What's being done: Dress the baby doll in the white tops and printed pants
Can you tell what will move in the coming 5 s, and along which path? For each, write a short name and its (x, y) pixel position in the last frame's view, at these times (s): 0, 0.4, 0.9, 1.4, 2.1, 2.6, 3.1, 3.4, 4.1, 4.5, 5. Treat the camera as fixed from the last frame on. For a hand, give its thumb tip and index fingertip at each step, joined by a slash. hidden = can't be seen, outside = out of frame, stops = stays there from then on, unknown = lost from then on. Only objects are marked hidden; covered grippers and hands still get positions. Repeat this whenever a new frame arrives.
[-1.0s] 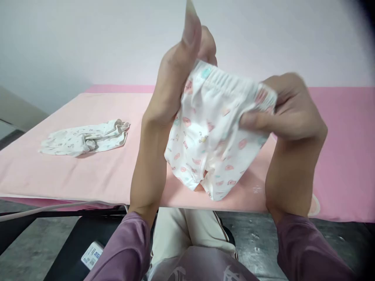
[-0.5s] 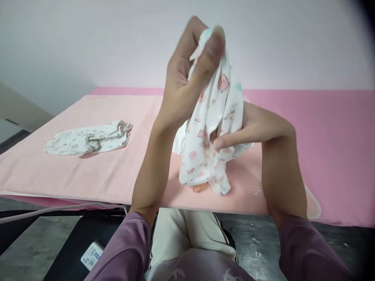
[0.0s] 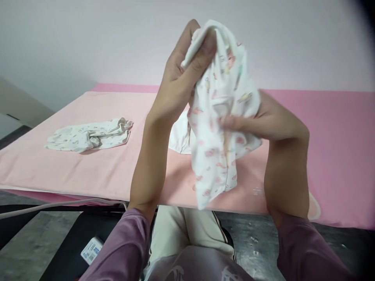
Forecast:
white pants with pink prints: (221, 113) (234, 111) (230, 105) (225, 110) (222, 107) (215, 140) (202, 180) (204, 181) (212, 169) stops
left hand: (213, 39)/(207, 58) (217, 96)/(216, 89) (211, 90)/(208, 76) (214, 100)/(215, 81) (205, 95)/(211, 87) (216, 147)/(216, 130) (195, 186)/(194, 177) (194, 187)/(198, 187) (191, 169)/(190, 160) (215, 139)/(210, 145) (221, 150)/(211, 154)
right hand: (217, 132)/(211, 119) (239, 83)/(225, 81) (238, 93)/(217, 90) (236, 108)/(214, 101) (233, 88)/(220, 97) (222, 139)/(217, 132) (209, 179)/(206, 182) (208, 181)/(206, 176) (210, 160)/(205, 154) (212, 155)/(203, 145) (219, 150)/(215, 137)

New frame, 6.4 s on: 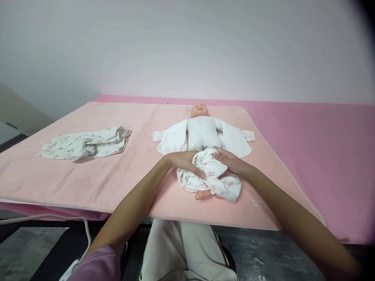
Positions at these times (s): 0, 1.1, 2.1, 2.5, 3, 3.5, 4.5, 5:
white pants with pink prints: (209, 174) (207, 173) (206, 170) (205, 170) (206, 169) (208, 167) (216, 191) (227, 194)
left hand: (205, 180)/(207, 171) (207, 174)/(215, 161) (207, 168)/(213, 161) (211, 163)/(213, 160) (207, 175)/(211, 166) (204, 184)/(212, 173) (214, 187)/(219, 179) (222, 191)/(229, 183)
right hand: (212, 154)/(208, 157) (217, 154)/(210, 158) (217, 169)/(213, 172) (215, 177)/(208, 171) (218, 162)/(212, 168) (222, 157)/(221, 169) (215, 205)/(223, 191) (232, 201)/(234, 194)

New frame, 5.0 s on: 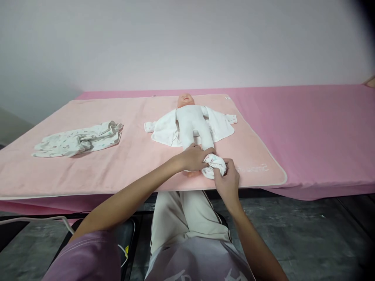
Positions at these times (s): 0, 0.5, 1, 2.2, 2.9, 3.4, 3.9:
white pants with pink prints: (213, 165) (207, 160) (205, 153) (196, 148) (193, 147) (193, 143) (191, 139)
left hand: (208, 164)/(214, 158) (204, 160)/(209, 154) (200, 157)/(205, 147) (184, 130)/(187, 139) (188, 131)/(178, 139) (180, 119)/(176, 129) (177, 117)/(178, 121)
right hand: (217, 169)/(218, 164) (214, 160)/(212, 156) (213, 157)/(215, 151) (205, 125)/(204, 135) (193, 131)/(202, 134) (199, 119)/(206, 126) (195, 114)/(200, 119)

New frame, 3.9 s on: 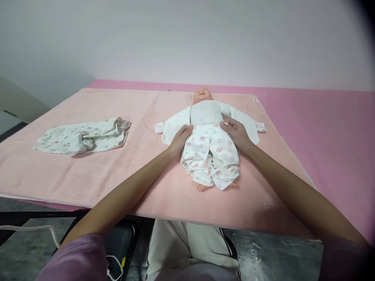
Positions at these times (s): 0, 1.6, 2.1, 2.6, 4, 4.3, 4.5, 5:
white pants with pink prints: (210, 153) (209, 141) (210, 142) (210, 142) (209, 142) (211, 138) (212, 135) (208, 136)
baby doll: (207, 128) (207, 124) (208, 127) (207, 124) (207, 124) (208, 121) (210, 118) (207, 122)
left hand: (195, 124)/(196, 127) (200, 108)/(195, 116) (200, 110)/(205, 115) (196, 109)/(197, 118) (196, 108)/(193, 117) (197, 103)/(200, 111) (197, 101)/(201, 107) (193, 104)/(192, 112)
right hand: (221, 123)/(224, 128) (209, 108)/(215, 112) (219, 106)/(211, 116) (217, 108)/(219, 113) (214, 107)/(222, 116) (218, 103)/(217, 114) unknown

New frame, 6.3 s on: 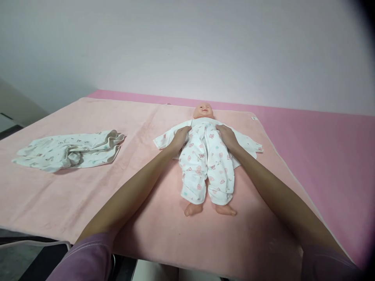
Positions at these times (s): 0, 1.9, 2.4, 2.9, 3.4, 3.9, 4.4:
white pants with pink prints: (206, 159) hidden hidden (209, 150) stops

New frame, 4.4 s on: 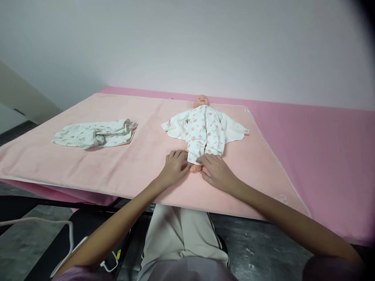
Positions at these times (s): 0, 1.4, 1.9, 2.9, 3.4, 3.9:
left hand: (190, 164)/(190, 159) (202, 175)/(204, 167) (204, 159)/(207, 159) (213, 175)/(212, 175) (182, 142)/(182, 138) (193, 143)/(193, 141)
right hand: (204, 170)/(198, 166) (221, 174)/(223, 162) (217, 173)/(224, 167) (232, 175)/(241, 175) (231, 147)/(230, 148) (219, 140)/(218, 136)

